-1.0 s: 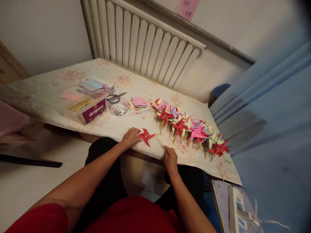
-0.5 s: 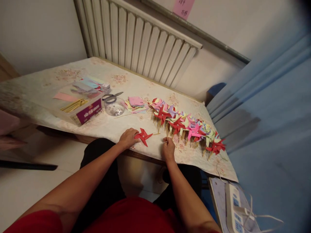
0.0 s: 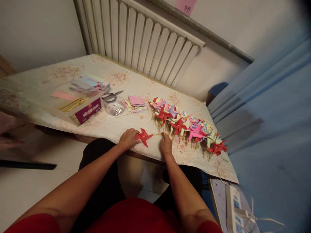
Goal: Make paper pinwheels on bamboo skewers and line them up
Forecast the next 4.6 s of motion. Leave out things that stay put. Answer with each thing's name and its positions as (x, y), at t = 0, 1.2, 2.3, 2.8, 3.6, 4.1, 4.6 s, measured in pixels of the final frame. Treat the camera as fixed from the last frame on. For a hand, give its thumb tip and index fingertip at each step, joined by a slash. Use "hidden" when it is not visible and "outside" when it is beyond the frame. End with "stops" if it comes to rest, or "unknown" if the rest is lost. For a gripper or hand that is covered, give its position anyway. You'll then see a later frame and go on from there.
red paper pinwheel on a skewer: (143, 137) (137, 138) stops
bamboo skewer: (163, 131) (153, 128) (148, 148) (146, 146) stops
left hand: (140, 141)/(139, 134) (135, 142)/(133, 136) (137, 142)/(135, 136) (138, 142)/(135, 137) (139, 141)/(139, 138) stops
right hand: (165, 140)/(162, 133) (157, 140)/(154, 134) (157, 153)/(152, 149) (152, 150)/(148, 146) stops

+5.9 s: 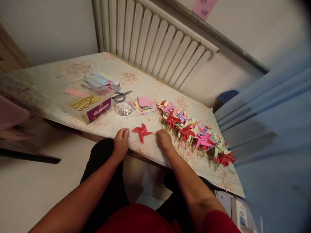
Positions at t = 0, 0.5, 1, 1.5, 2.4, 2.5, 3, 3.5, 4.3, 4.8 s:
red paper pinwheel on a skewer: (142, 133) (148, 134) (156, 138) (154, 144) (149, 149) (149, 150) (150, 151) (150, 152) (158, 146) (169, 141)
left hand: (127, 131)/(129, 130) (139, 134)/(137, 132) (153, 151)/(151, 144) (146, 138)/(152, 143) (151, 149)/(150, 150) (152, 150)/(151, 152) (154, 152)/(154, 153) (154, 153)/(154, 154) (156, 143)/(153, 148) (167, 163)/(163, 163)
right hand: (158, 135)/(157, 136) (159, 151)/(157, 153) (165, 161)/(165, 161) (166, 165)/(165, 166) (167, 167)/(164, 168) (167, 167)/(164, 169) (168, 167)/(166, 170) (168, 167)/(166, 170) (170, 165)/(169, 167) (167, 164)/(167, 164)

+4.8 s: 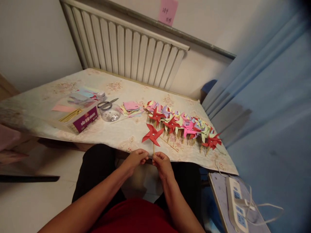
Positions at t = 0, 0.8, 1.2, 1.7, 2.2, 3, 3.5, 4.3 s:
red paper pinwheel on a skewer: (153, 135) (154, 134) (155, 138) (155, 140) (157, 141) (153, 137) (151, 137) (149, 134)
left hand: (151, 153)/(149, 156) (159, 150)/(155, 154) (159, 155)/(155, 157) (157, 163)/(154, 161) (158, 163)/(155, 161) (156, 160)/(153, 158) (154, 158)/(151, 156) (151, 154)/(148, 153)
right hand: (153, 156)/(154, 156) (161, 154)/(160, 157) (166, 151)/(163, 149) (163, 151)/(159, 153) (159, 152)/(158, 156) (158, 156)/(157, 159) (157, 159)/(157, 162) (172, 159)/(171, 162)

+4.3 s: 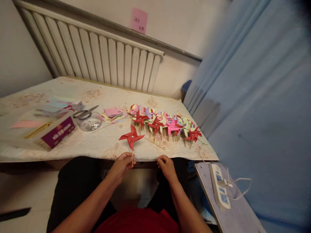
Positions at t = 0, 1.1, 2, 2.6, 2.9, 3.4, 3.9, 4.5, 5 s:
red paper pinwheel on a skewer: (132, 137) (125, 112) (120, 111) stops
left hand: (136, 157)/(133, 157) (129, 126)/(127, 128) (123, 125)/(122, 126) stops
right hand: (158, 159)/(157, 162) (165, 158)/(163, 159) (161, 158)/(162, 159) stops

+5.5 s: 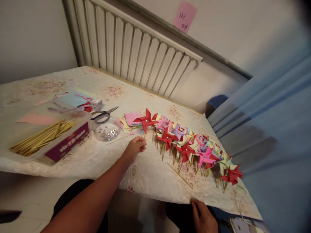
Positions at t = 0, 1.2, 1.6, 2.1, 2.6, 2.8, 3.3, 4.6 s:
left hand: (147, 142)/(144, 142) (146, 139)/(144, 140) (144, 136)/(143, 137) (147, 139)/(144, 139) stops

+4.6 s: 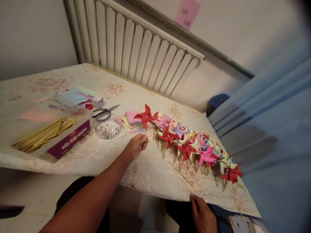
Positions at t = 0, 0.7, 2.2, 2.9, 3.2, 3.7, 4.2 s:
red paper pinwheel on a skewer: (147, 117) (147, 117) (145, 117) (146, 118) (146, 118) (145, 118) (140, 118)
bamboo skewer: (181, 174) (181, 174) (181, 174) (181, 174) (178, 176) (167, 170) (147, 155)
left hand: (148, 137)/(146, 139) (149, 138)/(146, 140) (148, 138)/(145, 139) (148, 138)/(145, 139) (148, 138)/(146, 140) (148, 138)/(145, 140) (143, 140)/(140, 141)
right hand: (192, 200)/(191, 197) (192, 199)/(191, 198) (192, 199)/(191, 197) (192, 186)/(192, 183) (192, 185)/(190, 184) (180, 180)/(177, 180) (157, 167)/(154, 167)

